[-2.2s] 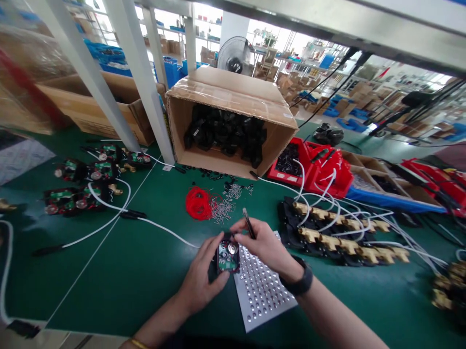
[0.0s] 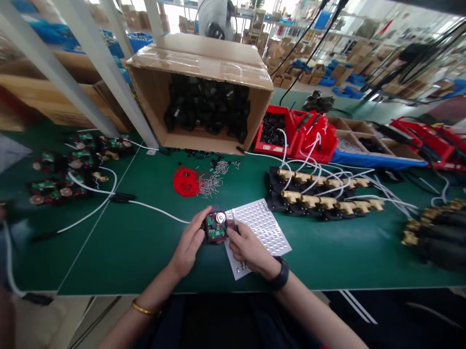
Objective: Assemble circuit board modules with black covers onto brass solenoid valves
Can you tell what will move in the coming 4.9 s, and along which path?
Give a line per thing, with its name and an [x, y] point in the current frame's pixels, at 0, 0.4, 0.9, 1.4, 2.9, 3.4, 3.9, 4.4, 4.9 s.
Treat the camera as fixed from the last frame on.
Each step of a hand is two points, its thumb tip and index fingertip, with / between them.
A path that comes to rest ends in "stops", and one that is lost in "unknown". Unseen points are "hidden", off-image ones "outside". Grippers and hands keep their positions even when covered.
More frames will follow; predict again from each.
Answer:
brass valve module with circuit board and white cable: [216, 227] [216, 225] [215, 224] [215, 227] [217, 247] [216, 247] [210, 218] stops
black tweezers: [234, 221] [236, 228] [236, 226] [248, 229] [253, 216] [254, 218] [249, 219] stops
left hand: [208, 234]/[210, 211] [209, 237]/[211, 209] [223, 239]/[207, 205] [224, 244]/[213, 211] [224, 259]/[228, 226] [220, 262]/[225, 237] [221, 232]/[205, 206] stops
right hand: [224, 228]/[223, 228] [221, 240]/[218, 229] [222, 237]/[218, 227] [236, 231]/[229, 229] [241, 218]/[243, 221] [240, 218]/[243, 220] [244, 218]/[245, 218] [235, 216]/[238, 216] [233, 217]/[235, 217]

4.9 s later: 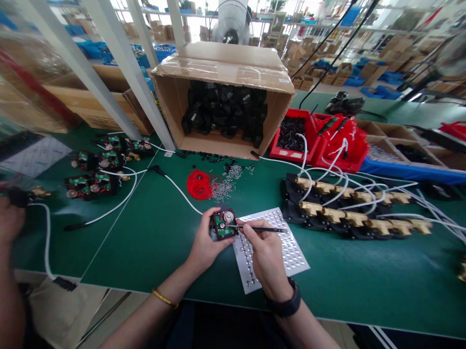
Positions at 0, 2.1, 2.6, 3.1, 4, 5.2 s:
brass valve module with circuit board and white cable: [224, 224] hidden [224, 220] [240, 241] [224, 228] [225, 228]
black plastic cover: hidden [223, 142] [270, 239] [257, 234] [228, 233] [259, 223]
black tweezers: [261, 229] [239, 135] [282, 226] [263, 218] [250, 233] hidden
right hand: [245, 226]/[248, 226] [233, 140]/[233, 148] [270, 239]/[275, 222] [264, 225]/[253, 220] [231, 241]/[232, 234] [251, 238]/[258, 212]

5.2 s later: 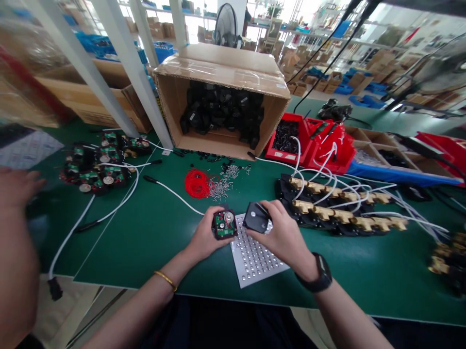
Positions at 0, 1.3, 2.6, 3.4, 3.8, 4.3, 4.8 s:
brass valve module with circuit board and white cable: [224, 224] [224, 223] [223, 222] [232, 232] [223, 228] [221, 224] [215, 226]
black plastic cover: [256, 218] [256, 224] [256, 224] [243, 232] [231, 228] [225, 228] [217, 238]
black tweezers: hidden [254, 241] hidden hidden [246, 228] [246, 229] hidden
left hand: [232, 236]/[223, 210] [233, 234]/[223, 210] [232, 234]/[220, 208] [237, 245]/[235, 215] [234, 243]/[222, 214] [222, 216]/[221, 205] [217, 243]/[203, 215]
right hand: [248, 232]/[255, 208] [237, 235]/[237, 234] unknown

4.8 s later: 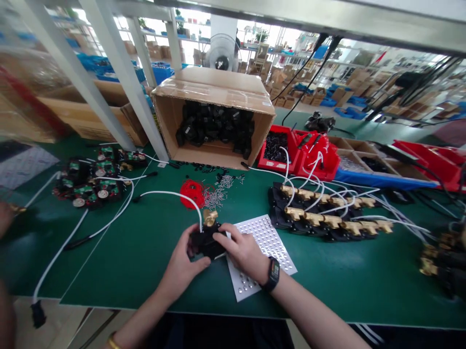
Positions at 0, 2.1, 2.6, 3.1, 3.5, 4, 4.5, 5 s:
brass valve module with circuit board and white cable: [209, 238] [216, 230] stops
black tweezers: hidden [244, 205] [239, 209] [231, 223] [236, 216] [219, 195] [226, 194] [237, 192]
right hand: [227, 247]/[213, 238] [242, 219]/[236, 218] [228, 219]/[228, 218] [235, 226]/[224, 222] [228, 217]/[224, 218] [230, 196]/[227, 198] [234, 197]/[230, 196] [227, 207]/[230, 213]

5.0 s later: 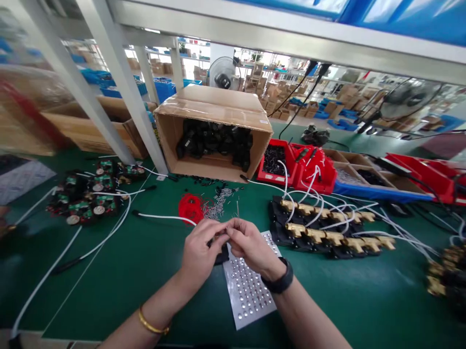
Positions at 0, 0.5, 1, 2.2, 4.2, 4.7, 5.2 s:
brass valve module with circuit board and white cable: [221, 254] [221, 254] [221, 254] [213, 250] [258, 203] stops
brass valve module with circuit board and white cable: hidden hidden hidden hidden [99, 197] [15, 162] hidden
black tweezers: [237, 210] [255, 242] [234, 257] [237, 258] hidden [247, 299] [247, 299]
left hand: [226, 235]/[230, 228] [200, 259]/[201, 257] [203, 270]/[206, 272] [204, 264]/[199, 247] [108, 206]/[99, 190] [35, 157]/outside unknown
right hand: [228, 227]/[230, 233] [237, 247]/[239, 245] [230, 258]/[228, 254] [231, 264]/[231, 237] unknown

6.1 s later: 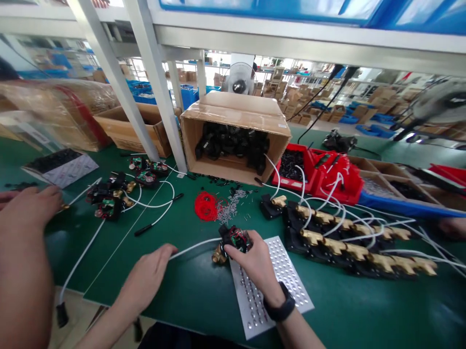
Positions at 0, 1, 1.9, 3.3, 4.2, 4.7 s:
brass valve module with circuit board and white cable: [233, 242] [207, 246] [212, 245] [209, 250] [212, 242] [211, 243]
black tweezers: hidden hidden [269, 254] [255, 251] [243, 240] [243, 240]
white sheet of silver stickers: [268, 287] [257, 275] [248, 263] stops
left hand: [172, 245]/[178, 249] [215, 258]/[204, 234] [214, 253]/[209, 232] [214, 268]/[210, 236] [216, 258]/[209, 232] [217, 258]/[209, 232]
right hand: [228, 245]/[238, 239] [272, 300]/[256, 275] [277, 240]/[254, 251] [240, 247]/[243, 250] [234, 237]/[236, 240] [231, 238]/[233, 240]

